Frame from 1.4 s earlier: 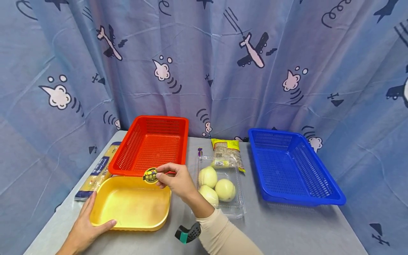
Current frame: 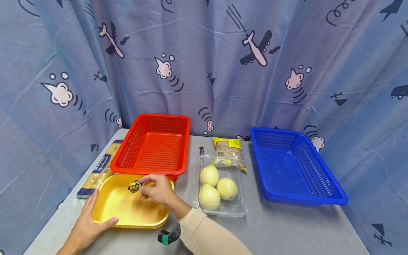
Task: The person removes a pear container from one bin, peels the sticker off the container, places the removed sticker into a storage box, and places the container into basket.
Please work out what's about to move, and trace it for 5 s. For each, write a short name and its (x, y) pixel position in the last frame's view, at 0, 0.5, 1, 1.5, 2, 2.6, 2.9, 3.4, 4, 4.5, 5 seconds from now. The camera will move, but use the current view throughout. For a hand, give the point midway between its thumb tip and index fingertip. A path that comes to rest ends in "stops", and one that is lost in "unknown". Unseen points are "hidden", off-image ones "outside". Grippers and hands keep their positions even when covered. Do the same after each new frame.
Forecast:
round yellow and black sticker: (135, 186) (133, 189) (131, 195) (133, 197) (136, 197) stops
right hand: (146, 187) (143, 189) (141, 193) (145, 195) (150, 195) (150, 192) (151, 189) (149, 181) (157, 175) (173, 174) (194, 170)

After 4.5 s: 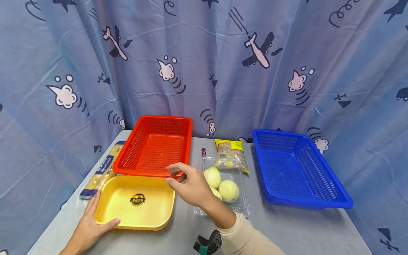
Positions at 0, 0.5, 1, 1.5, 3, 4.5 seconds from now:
right hand: (174, 175) (195, 171) (210, 173) (224, 169) (241, 171) (243, 172)

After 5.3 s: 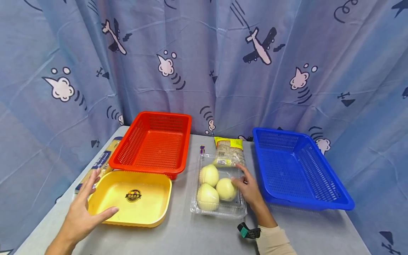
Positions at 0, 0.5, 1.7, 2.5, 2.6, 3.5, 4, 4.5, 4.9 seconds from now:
left hand: (116, 188) (127, 182) (145, 175) (179, 169) (183, 168) (209, 168) (214, 169) (216, 170) (216, 173)

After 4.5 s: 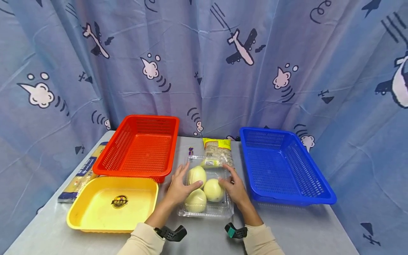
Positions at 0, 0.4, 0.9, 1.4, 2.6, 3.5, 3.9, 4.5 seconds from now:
clear plastic container of pears: (207, 187) (207, 187) (207, 188) (207, 188) (207, 175) (192, 156) (181, 146) (160, 136)
left hand: (202, 171) (203, 173) (204, 173) (205, 174) (203, 162) (188, 144) (176, 135) (156, 126)
right hand: (228, 171) (228, 171) (228, 172) (227, 173) (227, 162) (215, 147) (204, 137) (182, 128)

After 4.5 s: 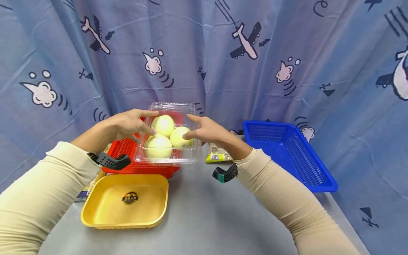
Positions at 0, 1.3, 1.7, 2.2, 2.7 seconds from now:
clear plastic container of pears: (170, 133) (151, 138) (150, 141) (149, 146) (150, 148)
left hand: (165, 123) (147, 131) (146, 136) (144, 141) (144, 144)
right hand: (192, 125) (169, 133) (167, 137) (165, 143) (165, 145)

